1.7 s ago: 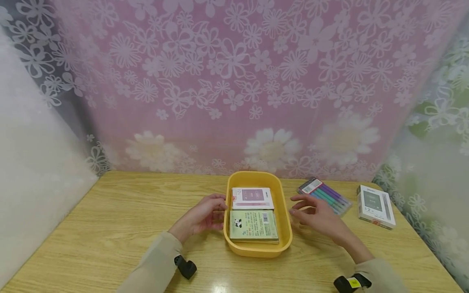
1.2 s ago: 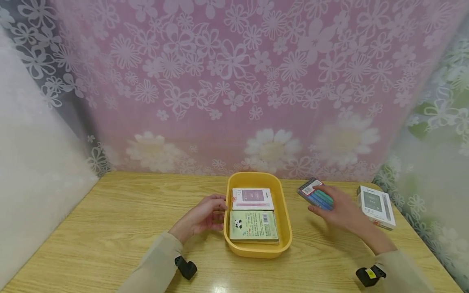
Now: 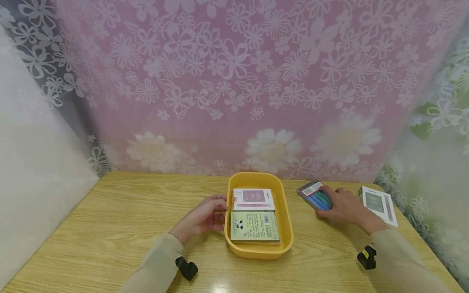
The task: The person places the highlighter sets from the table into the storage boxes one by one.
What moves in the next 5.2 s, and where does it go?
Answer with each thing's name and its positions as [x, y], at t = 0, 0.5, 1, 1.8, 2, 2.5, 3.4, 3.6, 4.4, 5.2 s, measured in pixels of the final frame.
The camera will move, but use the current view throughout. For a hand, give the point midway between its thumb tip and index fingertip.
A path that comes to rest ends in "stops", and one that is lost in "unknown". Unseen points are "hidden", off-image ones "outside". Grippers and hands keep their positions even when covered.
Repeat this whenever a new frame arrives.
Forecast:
clear pack of colored highlighters: [322, 199] [322, 201] [321, 200] [321, 198] [320, 197] [311, 194] [284, 195] [278, 195] [261, 192] [256, 194]
right hand: [321, 200] [321, 199] [322, 200] [322, 197] [322, 197] [313, 196] [289, 198] [283, 198] [265, 195] [257, 197]

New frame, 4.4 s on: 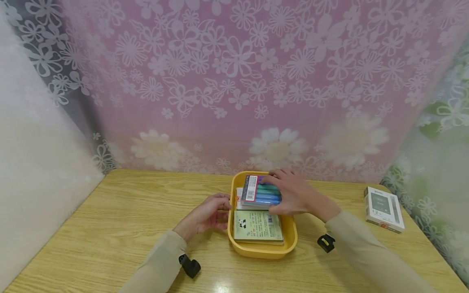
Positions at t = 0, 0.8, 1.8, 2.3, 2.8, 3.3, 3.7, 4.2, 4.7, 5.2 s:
right hand: [269, 194] [260, 197] [264, 203] [270, 198] [286, 191] [306, 190] [320, 190] [338, 192] [356, 195] [370, 200]

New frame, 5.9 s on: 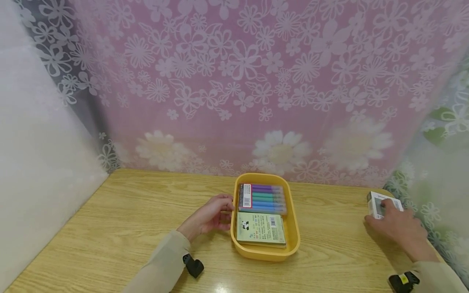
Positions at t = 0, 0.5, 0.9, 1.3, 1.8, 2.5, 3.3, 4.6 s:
white and gray-green highlighter box: [387, 212] [387, 213] [386, 212] [380, 207] [375, 203] [360, 198] [349, 195] [322, 199]
right hand: [377, 209] [381, 211] [384, 212] [381, 208] [379, 206] [365, 205] [353, 204] [331, 210]

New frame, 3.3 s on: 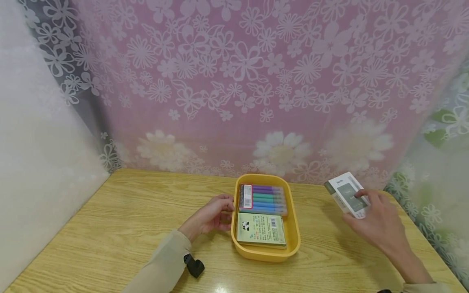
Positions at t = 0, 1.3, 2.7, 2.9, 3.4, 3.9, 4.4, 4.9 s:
white and gray-green highlighter box: [350, 196] [323, 200] [281, 219] [275, 222] [265, 224] stops
right hand: [354, 205] [332, 211] [295, 228] [290, 230] [280, 232] [279, 234] stops

